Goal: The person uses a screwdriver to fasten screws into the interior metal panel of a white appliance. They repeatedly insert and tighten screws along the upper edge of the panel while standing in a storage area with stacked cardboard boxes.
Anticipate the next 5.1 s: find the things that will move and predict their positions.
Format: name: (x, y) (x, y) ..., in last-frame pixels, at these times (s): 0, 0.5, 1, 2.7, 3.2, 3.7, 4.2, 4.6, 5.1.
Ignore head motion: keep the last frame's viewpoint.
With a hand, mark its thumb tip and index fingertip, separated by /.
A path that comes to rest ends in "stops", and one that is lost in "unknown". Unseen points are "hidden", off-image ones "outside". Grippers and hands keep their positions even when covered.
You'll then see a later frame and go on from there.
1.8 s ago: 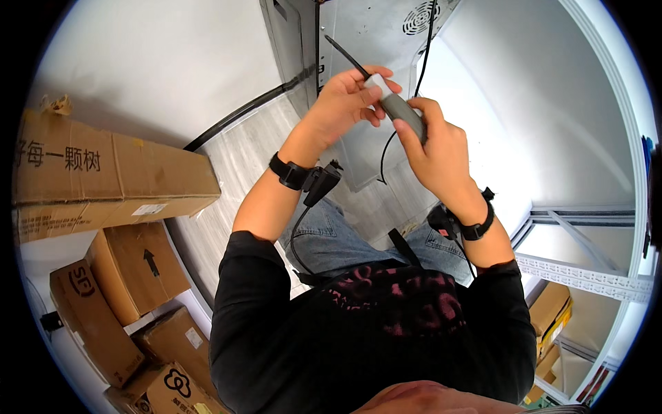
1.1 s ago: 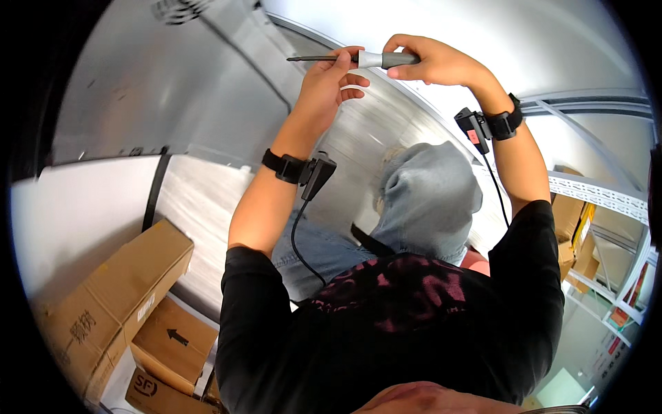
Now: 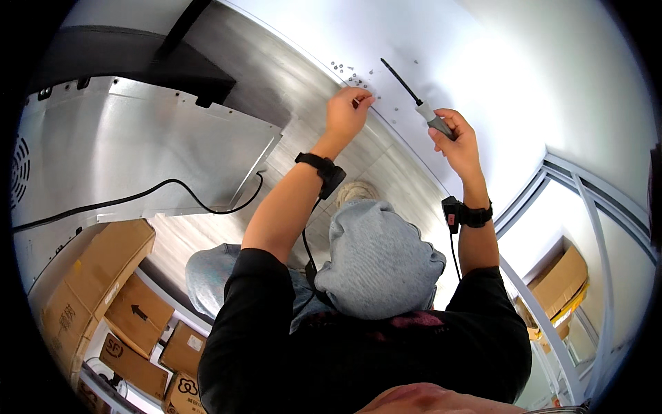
gray-handled screwdriver: (427, 112) (338, 105) (283, 89) (70, 105) (55, 129) (52, 125) (50, 134) (46, 142) (51, 132)
small metal screw: (372, 97) (258, 90) (197, 96) hidden hidden hidden hidden hidden hidden
left hand: (370, 97)/(368, 97) (248, 92)/(258, 90) (189, 98)/(201, 94) unknown
right hand: (431, 131)/(434, 114) (354, 118)/(350, 99) (304, 101)/(297, 75) (87, 167)/(38, 163) (81, 208)/(43, 176) (77, 202)/(58, 153) (69, 211)/(52, 154) (56, 222)/(36, 158) (58, 203)/(35, 137)

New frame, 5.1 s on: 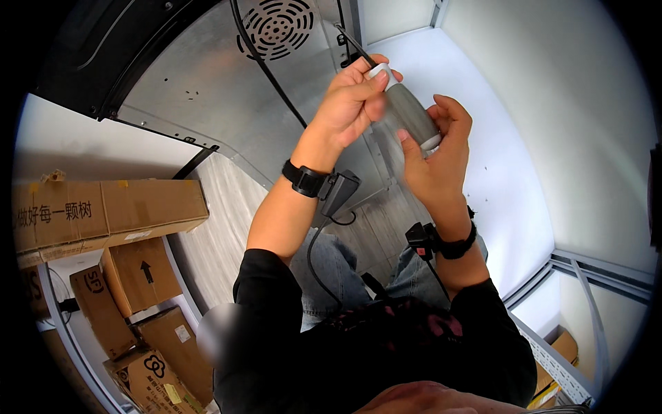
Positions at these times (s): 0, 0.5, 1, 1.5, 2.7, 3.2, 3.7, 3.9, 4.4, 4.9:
gray-handled screwdriver: (389, 83) (390, 75) (392, 78) (392, 76) (390, 92) (470, 118) (480, 184) (478, 190) (466, 191) (445, 177)
small metal screw: hidden hidden hidden hidden hidden hidden hidden (442, 166) (432, 159) (401, 150)
left hand: (381, 72)/(391, 61) (381, 69)/(390, 50) (382, 64)/(388, 52) (380, 63)/(388, 50) (377, 72)/(386, 57) (446, 128)/(451, 118) (439, 171)/(440, 166) (442, 168)/(442, 164) (430, 156)/(431, 158) (395, 147)/(400, 149)
right hand: (410, 117)/(438, 95) (406, 122)/(441, 102) (407, 119)/(438, 102) (412, 116)/(440, 103) (415, 118)/(421, 116) (492, 137)/(490, 132) (488, 200)/(487, 192) (488, 205)/(486, 197) (478, 204)/(477, 195) (461, 189)/(459, 177)

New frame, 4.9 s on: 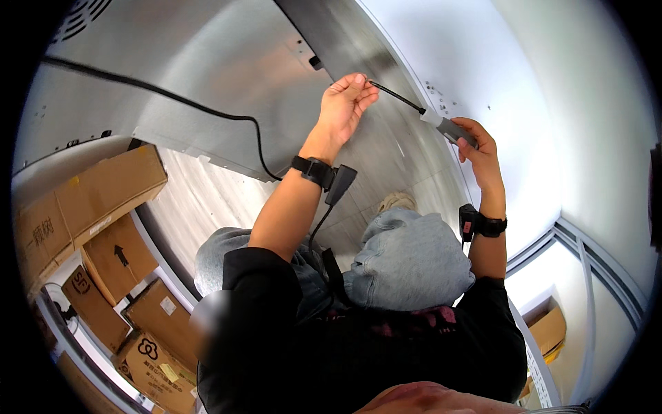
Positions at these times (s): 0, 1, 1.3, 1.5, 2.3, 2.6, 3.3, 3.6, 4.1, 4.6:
gray-handled screwdriver: (433, 119) (131, 144) (99, 197) (91, 205) (98, 188) (96, 195) (99, 194) (91, 203) stops
small metal screw: (367, 80) (99, 137) (86, 125) (81, 121) (48, 179) (48, 175) (50, 168) stops
left hand: (359, 75)/(365, 79) (96, 140)/(101, 131) (84, 130)/(91, 120) (78, 128)/(86, 115) (76, 141)/(85, 128) (83, 143)/(89, 135) (90, 142)/(97, 141) (76, 160)/(87, 150) (81, 183)/(92, 153) (83, 184)/(94, 152)
right hand: (457, 139)/(454, 122) (176, 167)/(147, 129) (142, 224)/(110, 218) (135, 231)/(102, 232) (120, 237)/(97, 232) (116, 255)/(96, 239) (112, 249)/(98, 238) (113, 251)/(101, 246) (119, 258)/(100, 257) (129, 259)/(105, 250)

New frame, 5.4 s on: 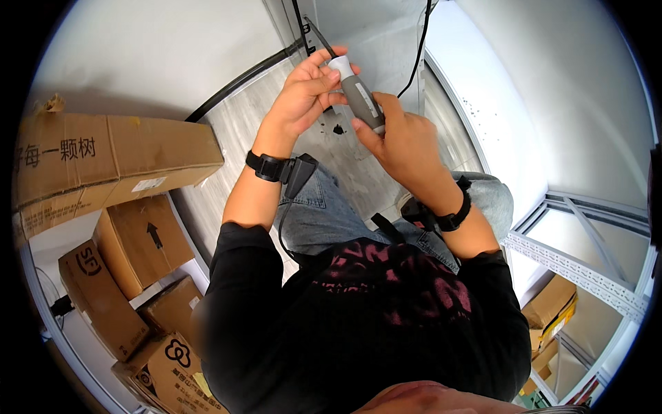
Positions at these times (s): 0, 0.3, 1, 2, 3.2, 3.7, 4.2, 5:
gray-handled screwdriver: (343, 72) (344, 70) (340, 72) (353, 66) (380, 82) (507, 102) (492, 134) (486, 134)
left hand: (337, 67)/(348, 53) (339, 66)/(353, 52) (335, 69)/(345, 56) (339, 59)/(350, 43) (380, 77)/(388, 66) (485, 101)/(486, 95) (460, 109)/(458, 104) (458, 96)/(456, 98)
right hand: (360, 132)/(380, 101) (357, 122)/(381, 100) (355, 117)/(372, 104) (392, 87)/(365, 110) (412, 107)/(398, 113) (521, 123)/(518, 117) (497, 148)/(496, 145) (490, 146)/(490, 143)

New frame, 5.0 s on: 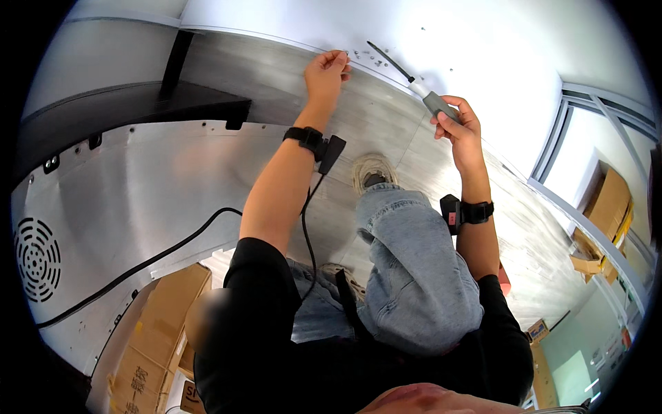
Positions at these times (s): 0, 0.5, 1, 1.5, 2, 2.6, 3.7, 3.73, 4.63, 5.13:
gray-handled screwdriver: (422, 91) (381, 108) (362, 122) (343, 141) (348, 133) (331, 128) (175, 128) (175, 129) (145, 143) (157, 143)
small metal screw: (344, 54) (297, 77) (265, 105) (243, 126) (238, 136) (211, 121) (97, 112) (96, 111) (65, 177) (69, 170)
left hand: (342, 54)/(343, 56) (290, 79)/(299, 78) (255, 102)/(262, 102) (235, 123)/(241, 124) (232, 134)/(237, 130) (203, 124)/(212, 119) (104, 117)/(107, 109) (104, 117)/(107, 109) (144, 130)/(161, 100) (148, 127)/(161, 95)
right hand: (439, 113)/(439, 101) (408, 129)/(405, 109) (398, 147)/(395, 121) (387, 162)/(381, 136) (388, 151)/(380, 127) (372, 152)/(376, 126) (247, 163)/(232, 122) (246, 163)/(232, 122) (203, 191)/(195, 148) (211, 192)/(224, 137)

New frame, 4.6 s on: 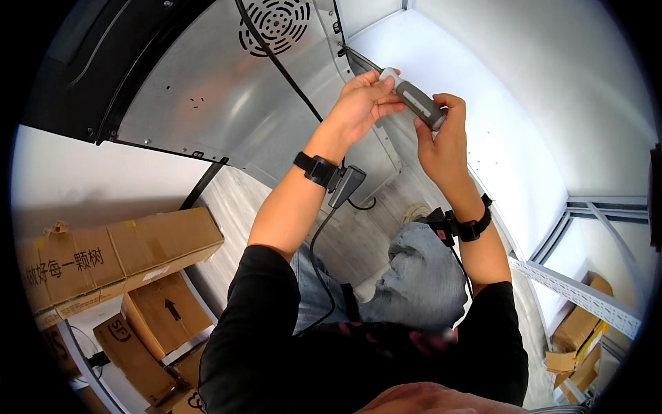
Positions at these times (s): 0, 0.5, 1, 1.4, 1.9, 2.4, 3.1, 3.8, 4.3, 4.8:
gray-handled screwdriver: (394, 81) (389, 87) (390, 84) (390, 87) (390, 84) (387, 80) (392, 79) (390, 85) (420, 106) (464, 177)
left hand: (389, 77)/(399, 75) (385, 78)/(391, 73) (389, 76)/(393, 77) (389, 76)/(393, 77) (388, 75)/(391, 73) (387, 74)/(388, 67) (385, 75)/(392, 70) (379, 74)/(389, 72) (409, 97)/(414, 95) (436, 148)/(434, 143)
right hand: (417, 113)/(436, 96) (415, 117)/(431, 105) (416, 112)/(431, 105) (414, 113)/(429, 108) (419, 107)/(429, 108) (410, 110)/(429, 102) (424, 100)/(429, 105) (425, 98)/(421, 102) (442, 127)/(444, 121) (467, 193)/(472, 188)

